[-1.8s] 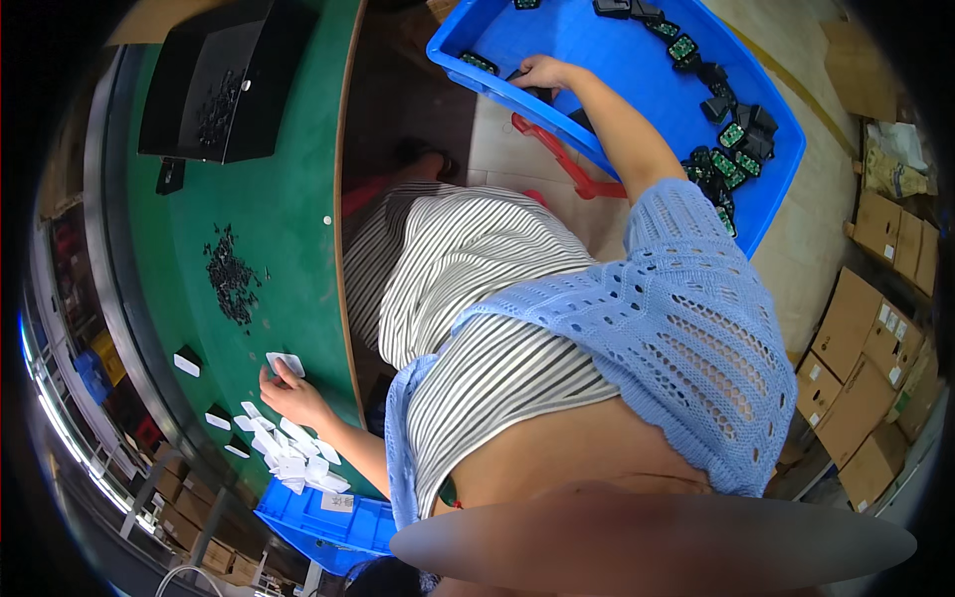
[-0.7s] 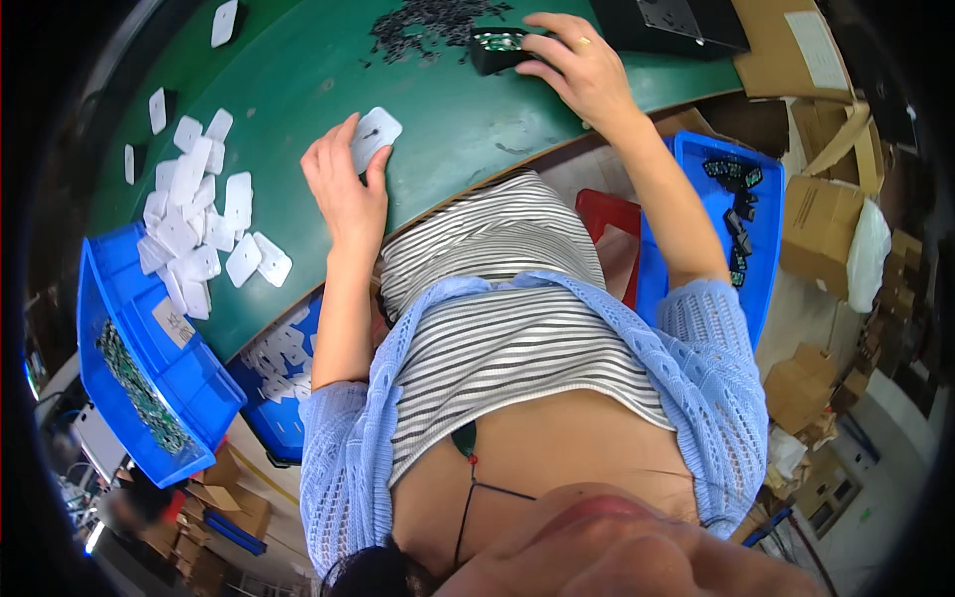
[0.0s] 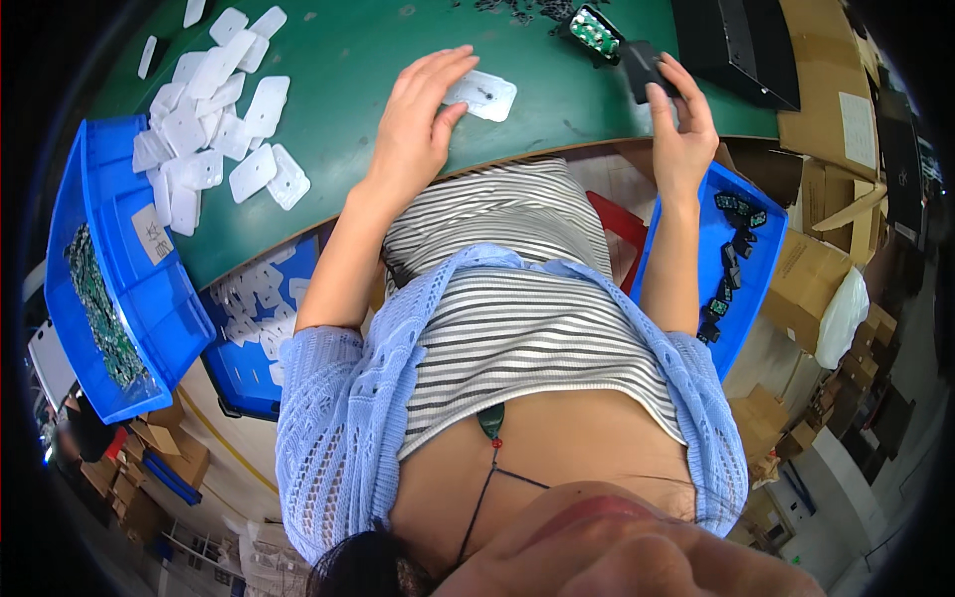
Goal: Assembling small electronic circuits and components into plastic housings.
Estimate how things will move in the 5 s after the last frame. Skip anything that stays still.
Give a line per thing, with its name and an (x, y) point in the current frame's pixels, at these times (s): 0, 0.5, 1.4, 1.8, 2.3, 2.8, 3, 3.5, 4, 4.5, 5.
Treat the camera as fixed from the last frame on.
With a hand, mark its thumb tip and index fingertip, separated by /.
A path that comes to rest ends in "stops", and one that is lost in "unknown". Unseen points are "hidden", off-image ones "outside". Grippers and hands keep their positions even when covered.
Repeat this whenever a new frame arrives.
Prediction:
black plastic housing with circuit board: (645, 70) (472, 93) (468, 89) (494, 28) hidden hidden hidden hidden hidden hidden hidden
white plastic cover plate: hidden hidden hidden hidden hidden hidden hidden (266, 72) (437, 87) (483, 89) (500, 100)
left hand: (462, 101)/(480, 60) (422, 99)/(461, 66) (423, 112)/(453, 66) (467, 38)/(461, 8) outside outside (262, 96)/(245, 78) (262, 92)/(254, 76) (428, 75)/(436, 55) (472, 84)/(485, 63) (495, 92)/(505, 79)
right hand: (645, 83)/(656, 64) (494, 107)/(484, 86) (501, 104)/(470, 85) (540, 53)/(529, 28) (616, 21)/(621, 9) (612, 8)/outside (603, 3)/outside outside (509, 50)/(498, 34) (525, 69)/(527, 55) (520, 100)/(527, 90)

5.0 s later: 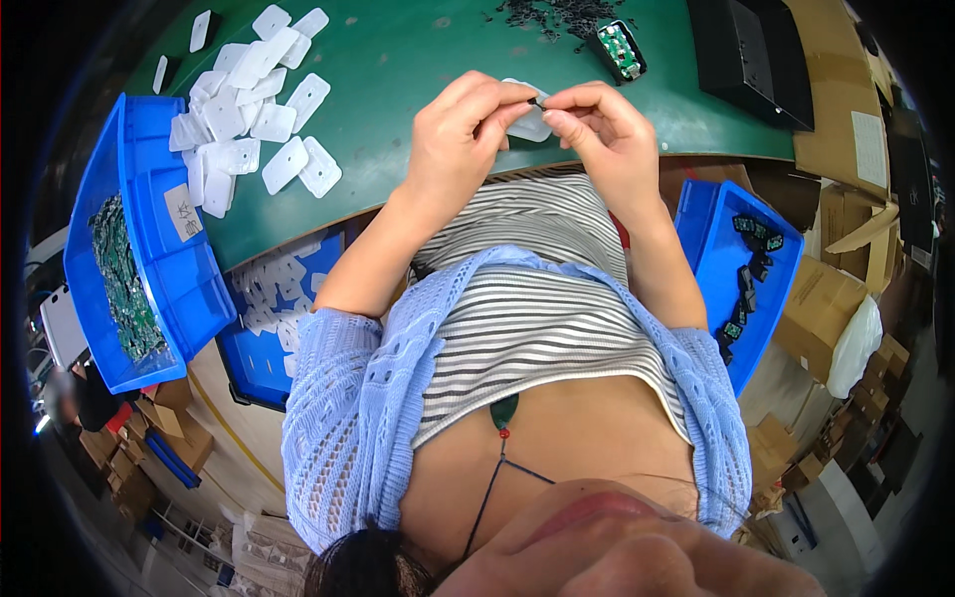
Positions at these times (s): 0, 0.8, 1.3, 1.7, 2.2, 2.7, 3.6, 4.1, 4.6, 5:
black plastic housing with circuit board: (618, 51) (618, 51) (618, 51) (618, 51) (626, 51) (546, 112) hidden hidden hidden hidden
white plastic cover plate: (527, 112) (526, 101) (525, 112) (530, 105) (455, 92) (470, 99) (475, 102) stops
small black plastic pin: (539, 103) (520, 109) (516, 116) (520, 104) (495, 100) (474, 97) (481, 95) (482, 95) hidden hidden
left hand: (522, 104)/(533, 93) (518, 119)/(514, 113) (508, 116)/(509, 115) (495, 107)/(502, 87) (461, 78)/(431, 46) (454, 116)/(459, 68) (466, 115)/(471, 73) stops
right hand: (545, 113)/(553, 104) (533, 112)/(533, 106) (521, 125)/(542, 102) (528, 108)/(541, 99) (618, 49)/(639, 23) (563, 133)/(563, 99) (493, 97)/(497, 91) stops

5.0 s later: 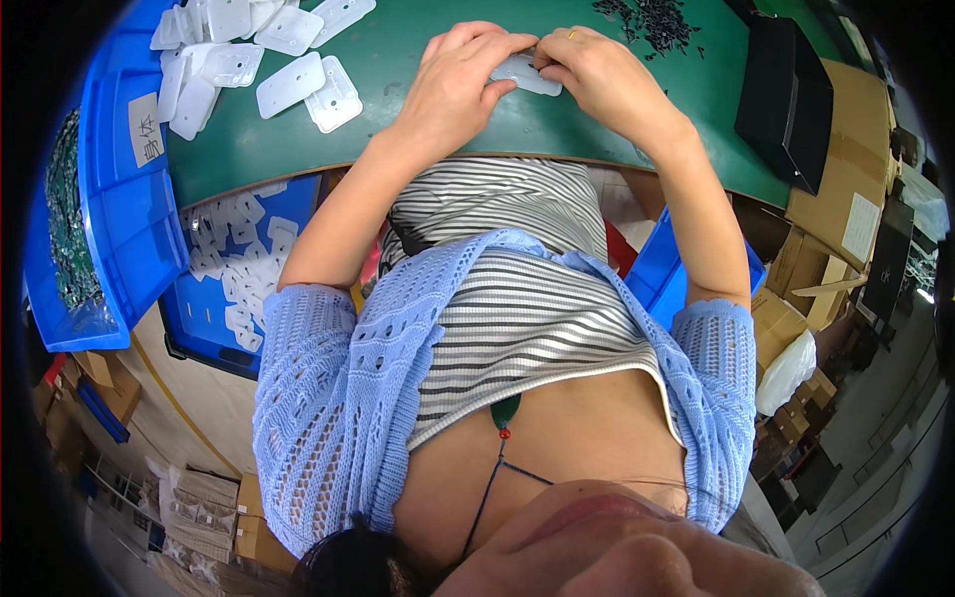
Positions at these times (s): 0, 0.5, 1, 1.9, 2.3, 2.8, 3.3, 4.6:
left hand: (511, 81)/(535, 40) (510, 81)/(532, 41) (510, 81)/(533, 41) (474, 63)/(514, 34) (463, 79)/(509, 50) outside outside (541, 83)/(546, 46)
right hand: (545, 70)/(546, 59) (547, 65)/(550, 56) (547, 64)/(551, 56) (545, 80)/(539, 44) (538, 86)/(532, 56) (644, 47)/(646, 27) (634, 102)/(652, 98) (600, 80)/(592, 67)

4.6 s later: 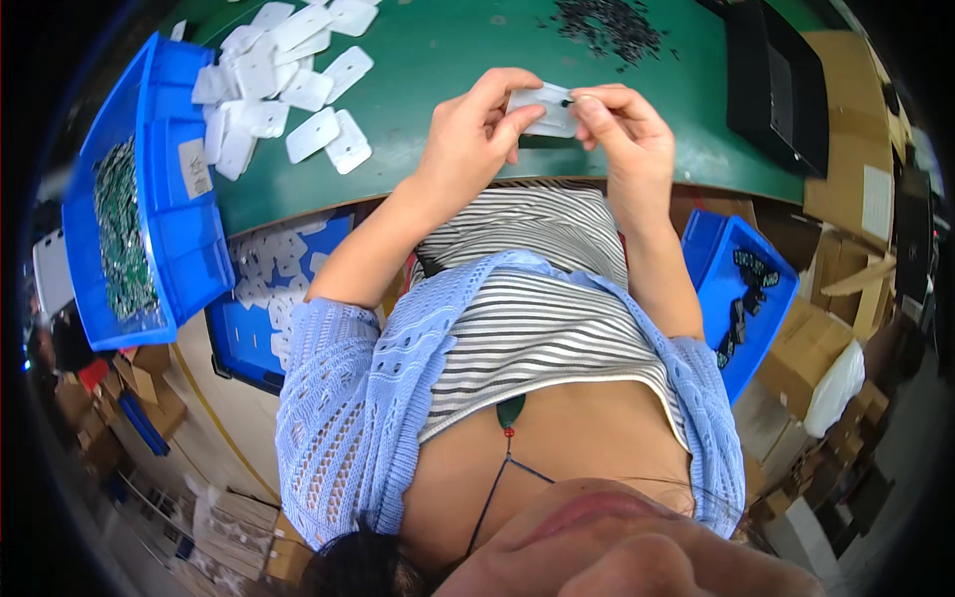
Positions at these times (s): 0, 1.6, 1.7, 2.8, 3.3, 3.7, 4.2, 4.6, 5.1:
black plastic housing with circuit board: hidden hidden hidden hidden hidden hidden (706, 232) (713, 116) (580, 82)
black plastic housing with circuit board: hidden hidden hidden (674, 335) (655, 310) (651, 345) (694, 188) (655, 92) (655, 92)
white plastic cover plate: (545, 110) (525, 137) (522, 136) (428, 79) (435, 82) (435, 82) (473, 73) (517, 54) (496, 113)
small black plastic pin: (566, 103) hidden hidden hidden hidden (350, 35) (444, 56) (497, 37) (494, 101)
left hand: (537, 113)/(536, 80) (518, 137)/(522, 135) (501, 136)/(508, 131) (319, 20)/(313, 16) (336, 7)/(328, 1) (351, 14)/(333, 0) (476, 84)/(449, 33) (512, 63)/(492, 11) (462, 126)/(465, 70)
right hand: (585, 102)/(578, 92) (521, 144)/(540, 129) (511, 142)/(530, 130) (670, 329)/(682, 339) (645, 314)/(662, 308) (653, 346)/(658, 343) (690, 217)/(712, 193) (694, 117)/(729, 82) (548, 74)/(581, 42)

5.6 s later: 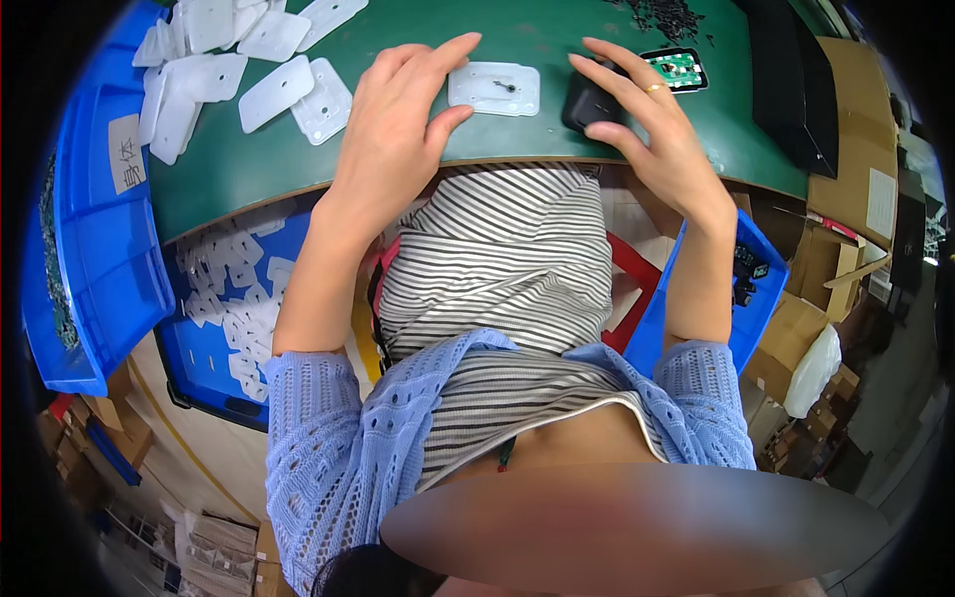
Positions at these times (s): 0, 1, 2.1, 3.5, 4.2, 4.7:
black plastic housing with circuit board: (594, 97) (498, 83) (525, 46) hidden hidden hidden
white plastic cover plate: (494, 88) (488, 114) hidden hidden hidden hidden
white plastic cover plate: hidden hidden hidden hidden (410, 64) (532, 92)
left hand: (457, 105)/(475, 36) (439, 80)/(478, 42) (478, 47)/(488, 14) (284, 68)/(278, 44) (385, 68)/(399, 48) (506, 102)/(533, 89)
right hand: (597, 123)/(577, 60) (524, 100)/(508, 53) (555, 62)/(556, 21) (543, 13)/(541, 4) (489, 18)/outside (548, 111)/(549, 72)

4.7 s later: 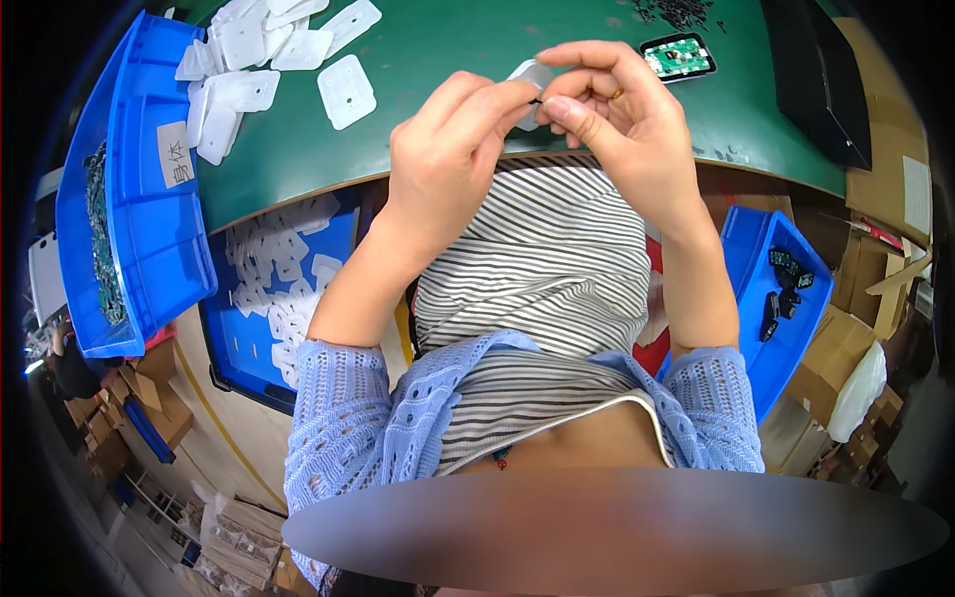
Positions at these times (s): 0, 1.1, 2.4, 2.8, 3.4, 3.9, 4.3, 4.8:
black plastic housing with circuit board: (677, 58) (677, 58) (622, 86) (575, 62) (530, 81) (540, 68) hidden hidden
white plastic cover plate: (530, 93) (546, 125) (505, 73) (527, 82) hidden hidden hidden hidden
small black plastic pin: (536, 101) (539, 130) (499, 70) hidden hidden hidden hidden hidden
left hand: (510, 105)/(531, 89) (530, 135)/(527, 133) (512, 91)/(501, 36) (484, 67)/(503, 28) (469, 95)/(520, 58) (500, 85)/(525, 39) outside outside
right hand: (547, 109)/(544, 71) (560, 135)/(589, 118) (652, 85)/(662, 49) (597, 90)/(607, 38) (550, 99)/(542, 57) (567, 65)/(559, 32) (634, 72)/(635, 63) (640, 61)/(638, 56)

